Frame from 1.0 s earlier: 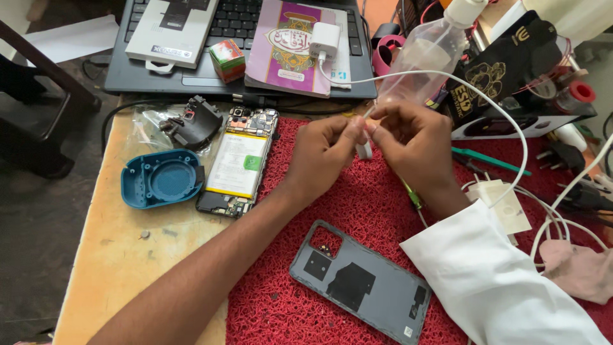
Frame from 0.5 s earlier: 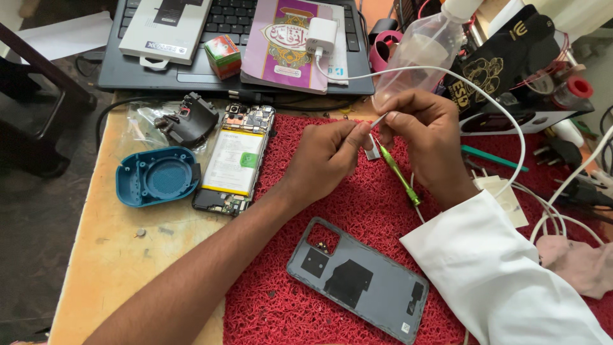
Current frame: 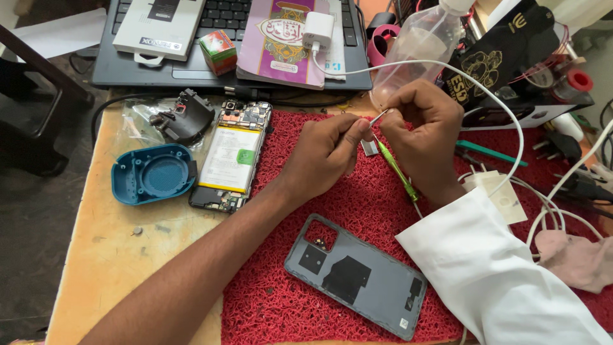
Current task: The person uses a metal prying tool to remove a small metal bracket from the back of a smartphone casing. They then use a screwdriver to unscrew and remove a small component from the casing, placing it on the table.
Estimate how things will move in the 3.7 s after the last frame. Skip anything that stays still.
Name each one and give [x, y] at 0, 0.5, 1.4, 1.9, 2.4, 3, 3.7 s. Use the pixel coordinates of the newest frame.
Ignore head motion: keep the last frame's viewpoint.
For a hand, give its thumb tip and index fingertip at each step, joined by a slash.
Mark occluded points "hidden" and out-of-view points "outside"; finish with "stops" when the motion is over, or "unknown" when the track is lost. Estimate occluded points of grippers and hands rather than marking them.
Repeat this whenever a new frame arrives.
metal tweezers: [375, 120] [366, 115] [364, 132] [365, 115] [347, 187] [334, 191] [406, 113]
gray phone back cover: [355, 277] [355, 277] [355, 277] [355, 277] [355, 277] [355, 277] [326, 115]
left hand: [365, 123]/[369, 141] [355, 122]/[364, 137] [355, 125]/[362, 148] [356, 122]/[361, 126] [329, 103]/[342, 105] [323, 96]/[342, 109] [335, 108]/[336, 109]
right hand: [390, 110]/[391, 110] [401, 98]/[395, 114] [421, 94]/[414, 98] [367, 124]/[361, 115] [334, 225]/[331, 213] [334, 225]/[335, 224] [387, 119]/[390, 108]

